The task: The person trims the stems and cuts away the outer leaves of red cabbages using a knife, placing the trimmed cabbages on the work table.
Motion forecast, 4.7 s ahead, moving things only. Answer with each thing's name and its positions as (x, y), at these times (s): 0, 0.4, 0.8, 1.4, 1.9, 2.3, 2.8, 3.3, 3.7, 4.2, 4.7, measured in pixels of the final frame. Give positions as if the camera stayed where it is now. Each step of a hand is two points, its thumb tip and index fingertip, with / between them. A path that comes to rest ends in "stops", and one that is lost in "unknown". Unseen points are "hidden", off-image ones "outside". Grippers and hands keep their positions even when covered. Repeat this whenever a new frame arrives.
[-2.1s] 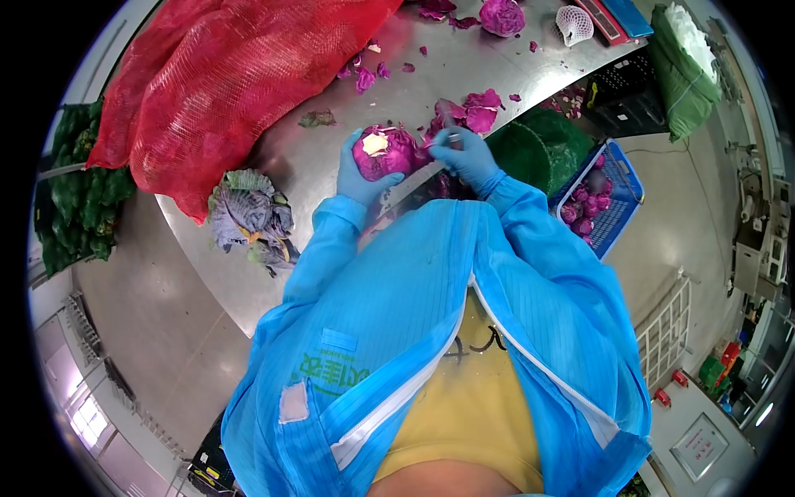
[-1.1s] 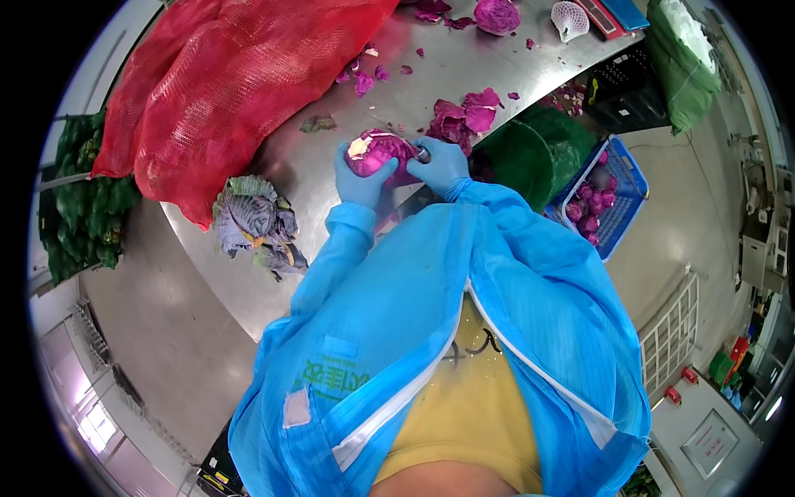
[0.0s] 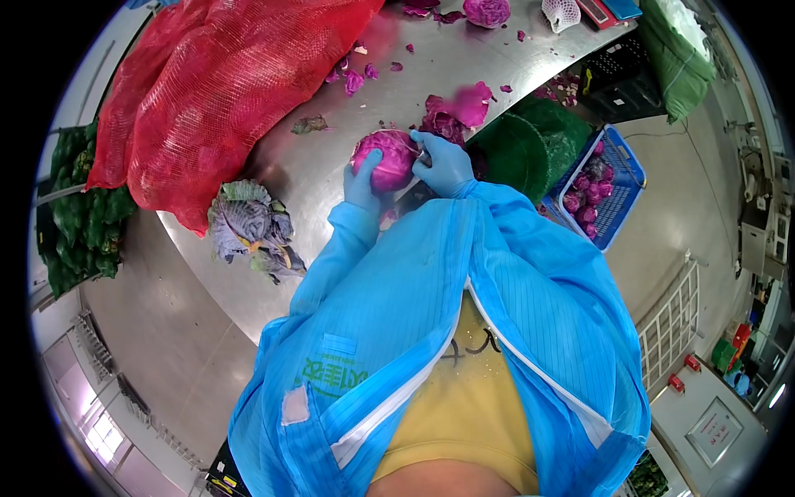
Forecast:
peeled red cabbage: (386, 160) (396, 163) (393, 162) (375, 160) (369, 161) (374, 163) (393, 182) (375, 154) (366, 159) (370, 153) (374, 155)
curved knife: (407, 139) (456, 126) (415, 139) (405, 154) (410, 134) (433, 111) (374, 139) (396, 143) (430, 94) (390, 122) (382, 132)
left hand: (377, 155)/(368, 150) (393, 178)/(378, 132) (396, 187)/(381, 131) (380, 161)/(346, 150) (377, 159)/(347, 151) (379, 168)/(352, 141) (375, 171)/(388, 159) (344, 152)/(375, 139) (331, 156)/(379, 140) (391, 174)/(342, 132) (396, 175)/(349, 135)
right hand: (413, 164)/(413, 135) (464, 124)/(470, 123) (416, 167)/(416, 130) (400, 185)/(401, 140) (416, 140)/(421, 130) (426, 117)/(432, 95) (380, 152)/(380, 137) (396, 155)/(405, 133) (422, 136)/(428, 117) (407, 142)/(410, 124) (401, 148)/(398, 127)

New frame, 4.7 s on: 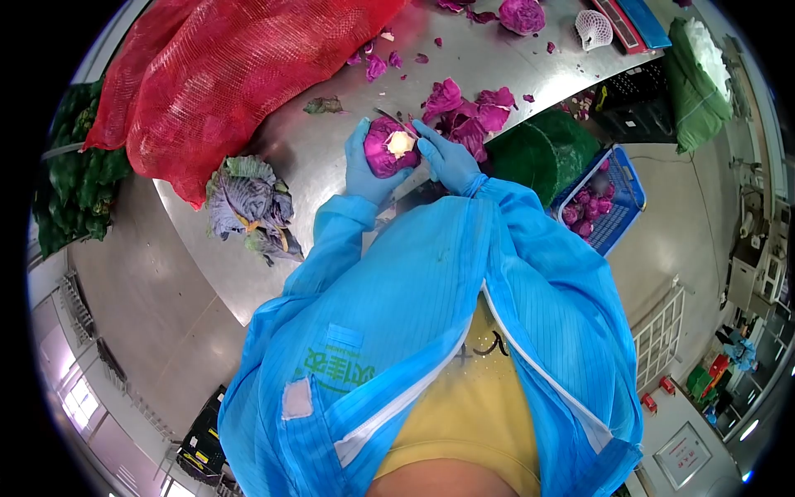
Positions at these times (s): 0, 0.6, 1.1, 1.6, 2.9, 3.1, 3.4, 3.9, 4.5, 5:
peeled red cabbage: (390, 147) (400, 145) (401, 146) (401, 151) (410, 170) (407, 171) (406, 174) (401, 174) (397, 170) (397, 158)
curved knife: (401, 124) (409, 124) (413, 119) (414, 105) (414, 65) (423, 74) (400, 103) (451, 70) (422, 128) (426, 126)
left hand: (410, 170)/(367, 123) (415, 171)/(376, 120) (417, 171)/(378, 121) (417, 177)/(378, 128) (407, 196)/(410, 144) (403, 195)/(411, 155) (406, 202)/(410, 162) (398, 203)/(399, 165) (400, 198)/(386, 155) (399, 192)/(380, 136)
right hand: (419, 144)/(418, 122) (421, 143)/(424, 122) (427, 131)/(428, 119) (413, 132)/(423, 113) (414, 98)/(415, 94) (417, 102)/(417, 98) (396, 122)/(396, 110) (442, 108)/(450, 92) (421, 165)/(419, 143) (423, 136)/(427, 128)

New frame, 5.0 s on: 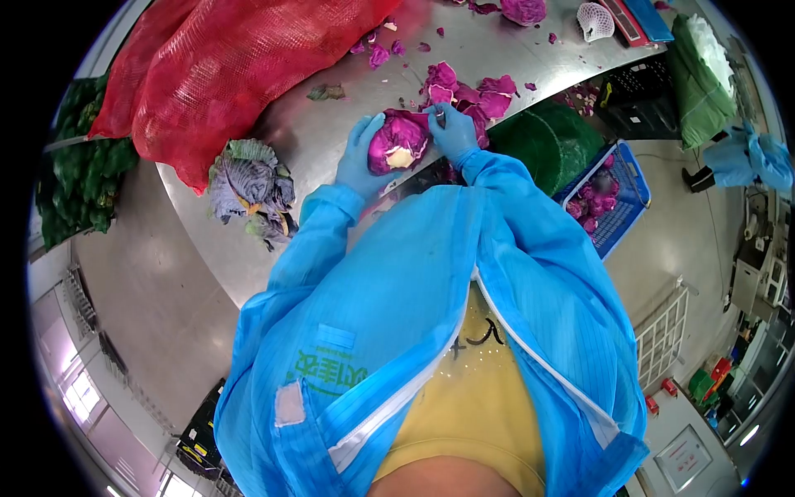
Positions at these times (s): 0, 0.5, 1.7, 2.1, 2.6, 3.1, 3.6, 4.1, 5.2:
peeled red cabbage: (397, 142) (400, 158) (378, 138) (373, 139) (379, 137) (397, 135) (406, 139) (406, 142) (393, 128)
curved knife: (427, 112) (385, 85) (480, 107) (527, 92) (411, 120) (425, 92) (442, 118) hidden (405, 99)
left hand: (399, 176)/(381, 120) (394, 179)/(400, 147) (399, 168)/(354, 130) (394, 164)/(346, 129) (410, 159)/(350, 125) (412, 165)/(382, 107) (418, 169)/(364, 106) (405, 175)/(411, 123) (412, 160)/(374, 108)
right hand: (425, 121)/(428, 113) (409, 94)/(404, 85) (472, 114)/(471, 105) (511, 104)/(517, 101) (392, 142)/(415, 121) (409, 138)/(425, 122) (414, 140)/(434, 116) (409, 164)/(406, 120) (423, 122)/(427, 100)

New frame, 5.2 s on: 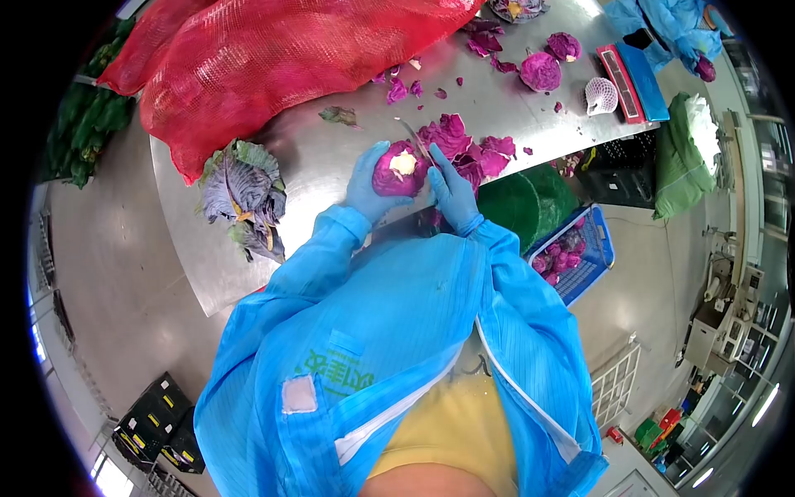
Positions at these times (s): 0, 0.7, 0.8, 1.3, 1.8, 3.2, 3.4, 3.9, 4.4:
peeled red cabbage: (400, 169) (396, 174) (396, 176) (403, 173) (408, 170) (382, 182) (380, 183) (391, 184) (383, 179)
curved knife: (419, 144) (411, 159) (411, 160) (419, 159) (423, 154) (422, 155) (409, 143) (417, 148) (421, 133)
left hand: (410, 203)/(386, 145) (410, 203)/(379, 158) (412, 204)/(379, 160) (424, 200)/(390, 155) (425, 195)/(397, 149) (398, 212)/(359, 160) (394, 214)/(357, 161) (402, 216)/(374, 166) (396, 212)/(362, 160)
right hand: (431, 172)/(437, 149) (423, 181)/(426, 162) (422, 182)/(426, 164) (425, 181)/(432, 159) (431, 172)/(434, 157) (413, 164)/(424, 152) (402, 166)/(406, 167) (420, 164)/(423, 158) (411, 158)/(419, 156)

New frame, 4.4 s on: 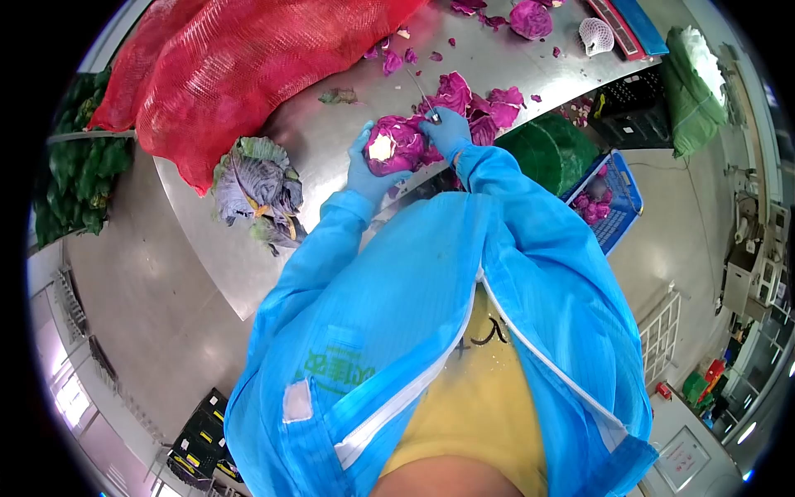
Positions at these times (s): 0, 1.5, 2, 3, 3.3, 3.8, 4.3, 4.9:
peeled red cabbage: (394, 147) (400, 153) (397, 147) (403, 142) (406, 137) (405, 135) (410, 132) (396, 138)
curved knife: (424, 97) (415, 93) (431, 145) (430, 129) (459, 129) (401, 125) (421, 148) (448, 114)
left hand: (414, 177)/(369, 132) (411, 192)/(386, 135) (408, 182)/(378, 134) (417, 171)/(388, 120) (422, 161)/(383, 119) (429, 161)/(387, 116) (434, 155)/(392, 118) (412, 151)/(358, 119)
right hand: (419, 123)/(426, 121) (425, 116)/(430, 108) (424, 157)/(423, 137) (433, 161)/(442, 149) (455, 142)/(472, 124) (419, 144)/(421, 128) (440, 154)/(444, 143) (432, 148)/(435, 144)

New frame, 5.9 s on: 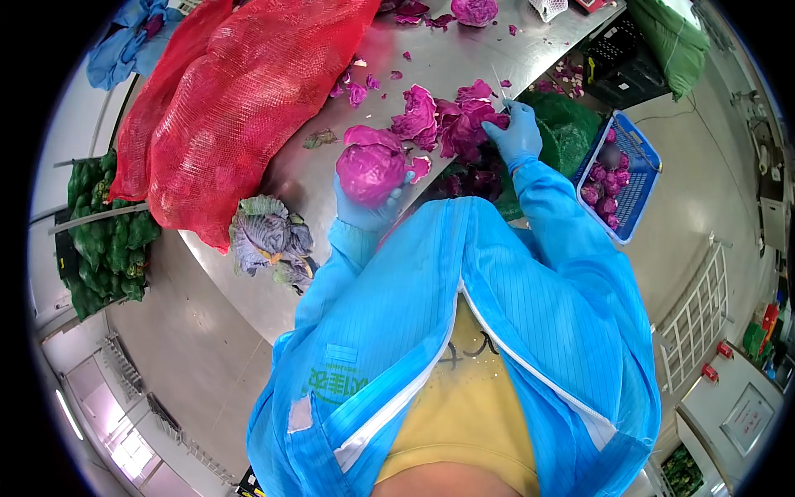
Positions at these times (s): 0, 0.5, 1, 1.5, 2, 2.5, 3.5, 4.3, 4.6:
peeled red cabbage: (371, 168) (388, 176) (373, 186) (398, 181) (398, 185) (401, 184) (385, 161) (385, 169) (383, 171)
curved knife: (502, 93) (452, 99) (477, 96) (422, 126) (415, 124) (442, 110) (416, 128) (413, 126) (421, 144)
left hand: (342, 161)/(392, 154) (356, 167)/(386, 153) (355, 171)/(390, 155) (341, 165)/(402, 157) (372, 175)/(401, 164) (373, 177)/(403, 164) (390, 167)/(370, 146) (382, 182)/(373, 151) (383, 184)/(365, 153)
right hand: (483, 124)/(503, 107) (435, 123)/(433, 123) (455, 119)/(456, 118) (411, 161)/(409, 139) (416, 151)/(413, 145) (432, 136)/(425, 143) (411, 159)/(414, 137) (413, 159)/(416, 150) (411, 156)/(415, 127)

